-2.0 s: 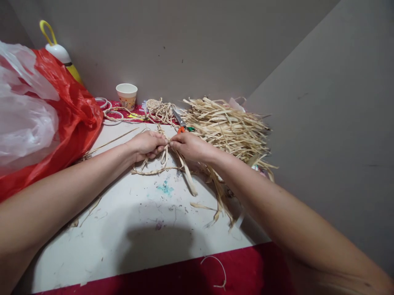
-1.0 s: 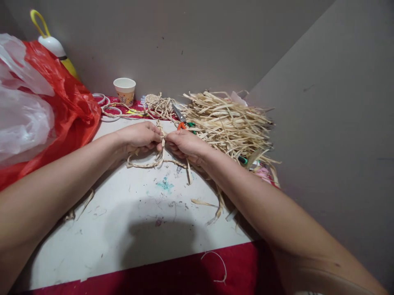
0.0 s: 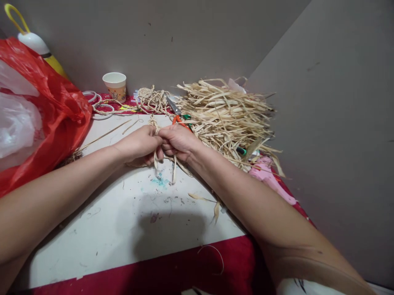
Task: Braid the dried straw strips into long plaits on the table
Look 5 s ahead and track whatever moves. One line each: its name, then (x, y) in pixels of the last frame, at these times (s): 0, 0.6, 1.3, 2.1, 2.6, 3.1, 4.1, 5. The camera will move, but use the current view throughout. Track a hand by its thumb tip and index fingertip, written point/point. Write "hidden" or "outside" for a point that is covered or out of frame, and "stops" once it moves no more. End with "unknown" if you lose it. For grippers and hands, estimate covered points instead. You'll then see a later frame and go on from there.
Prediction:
left hand: (164, 146)/(166, 149) (145, 138)/(144, 142) (157, 131)/(154, 134) (160, 128)/(154, 140) (155, 132)/(150, 136) stops
right hand: (156, 138)/(165, 138) (155, 137)/(157, 139) (153, 132)/(155, 137) (155, 136)/(158, 141) (157, 132)/(163, 136) (158, 138)/(162, 142) (151, 144)/(153, 156) (153, 135)/(154, 141)

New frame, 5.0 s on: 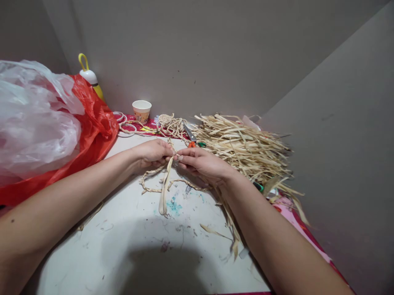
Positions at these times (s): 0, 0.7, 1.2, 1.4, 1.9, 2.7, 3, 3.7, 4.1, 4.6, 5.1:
left hand: (178, 157)/(173, 160) (174, 162)/(172, 166) (176, 160)/(180, 164) (180, 162)/(185, 168) (181, 170)/(185, 171) (179, 162)/(180, 160) (178, 162)/(176, 161) unknown
right hand: (175, 158)/(175, 163) (175, 159)/(184, 163) (175, 159)/(179, 165) (177, 158)/(185, 162) (176, 161)/(186, 165) (176, 159)/(186, 161) (175, 158)/(186, 161) (172, 158)/(178, 163) (173, 160)/(179, 164) (174, 160)/(180, 167) (176, 163)/(183, 170)

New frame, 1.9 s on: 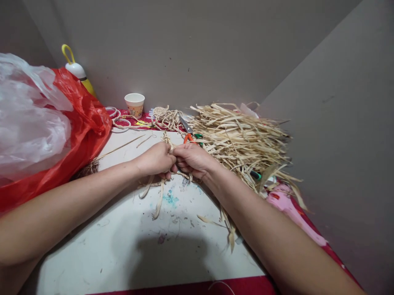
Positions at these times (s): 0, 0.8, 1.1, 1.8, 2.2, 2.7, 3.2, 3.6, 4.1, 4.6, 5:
braided straw plait with loose ends: (171, 151) (171, 153) (169, 152) (166, 151) (168, 153) (169, 154) (168, 154) (167, 154) (166, 153) (159, 152) (157, 150)
left hand: (175, 163)/(180, 163) (172, 155)/(173, 153) (171, 155)/(169, 154) unknown
right hand: (170, 154)/(180, 158) (169, 152)/(180, 154) (168, 151)/(180, 153) (165, 151)/(172, 156) (166, 153)/(173, 157) (167, 153)/(175, 160) (170, 156)/(178, 163) (169, 157)/(168, 160) (169, 160)/(168, 171) (165, 174)/(167, 172) (170, 217)/(182, 218)

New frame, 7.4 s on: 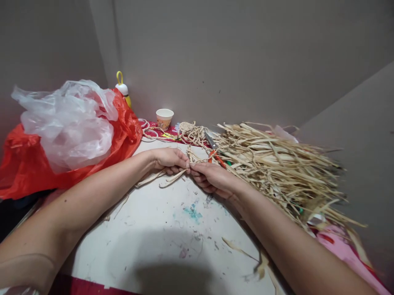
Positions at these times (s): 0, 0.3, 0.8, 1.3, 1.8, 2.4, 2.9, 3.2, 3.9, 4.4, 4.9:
left hand: (193, 171)/(190, 173) (189, 173)/(188, 174) (192, 172)/(196, 177) (195, 178)/(199, 186) (189, 158)/(188, 163) (193, 171)/(193, 176) (195, 171)/(192, 174) (195, 172)/(191, 174) (198, 172)/(191, 172) (198, 171)/(194, 172) (195, 172)/(195, 174)
right hand: (188, 166)/(198, 174) (190, 169)/(201, 173) (190, 170)/(195, 175) (191, 171)/(204, 173) (192, 171)/(193, 173) (191, 173)/(193, 178) (195, 172)/(197, 181) (201, 171)/(206, 180) (192, 180)/(194, 187) (195, 164)/(197, 175) (194, 167)/(200, 173)

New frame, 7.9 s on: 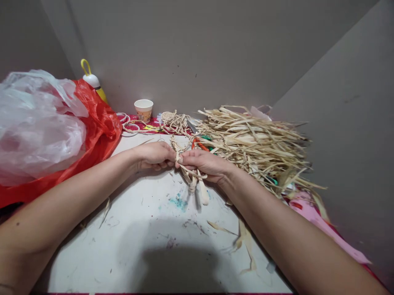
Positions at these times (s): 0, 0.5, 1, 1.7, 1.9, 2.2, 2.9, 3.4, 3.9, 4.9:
left hand: (178, 164)/(179, 167) (178, 162)/(176, 170) (177, 163)/(174, 168) (181, 161)/(173, 162) (181, 161)/(174, 164) (182, 166)/(177, 168) stops
right hand: (176, 163)/(178, 167) (177, 167)/(177, 172) (183, 163)/(186, 170) (174, 179)/(180, 191) (176, 188)/(192, 202) (259, 98)/(252, 116) (262, 72)/(257, 79) (266, 75)/(263, 86) (313, 90)/(303, 98) (277, 108)/(274, 117)

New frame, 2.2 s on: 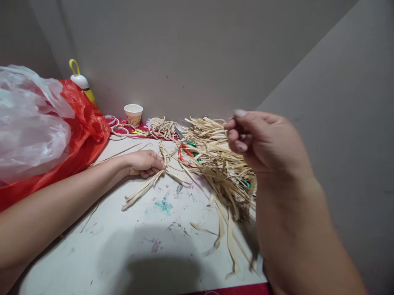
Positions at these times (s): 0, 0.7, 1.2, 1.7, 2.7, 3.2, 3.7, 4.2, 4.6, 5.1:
single dried straw strip: hidden hidden hidden hidden (250, 116) (251, 157) (255, 168) (256, 155) (266, 153) (253, 154)
right hand: (231, 114)/(227, 128) (236, 91)/(233, 97) (239, 94)/(237, 103) (271, 110)/(265, 116) (247, 122)/(246, 130) (243, 143)/(249, 145) (251, 156)/(253, 157) (258, 140)/(256, 140) (282, 128)/(277, 130) (252, 152)/(252, 154)

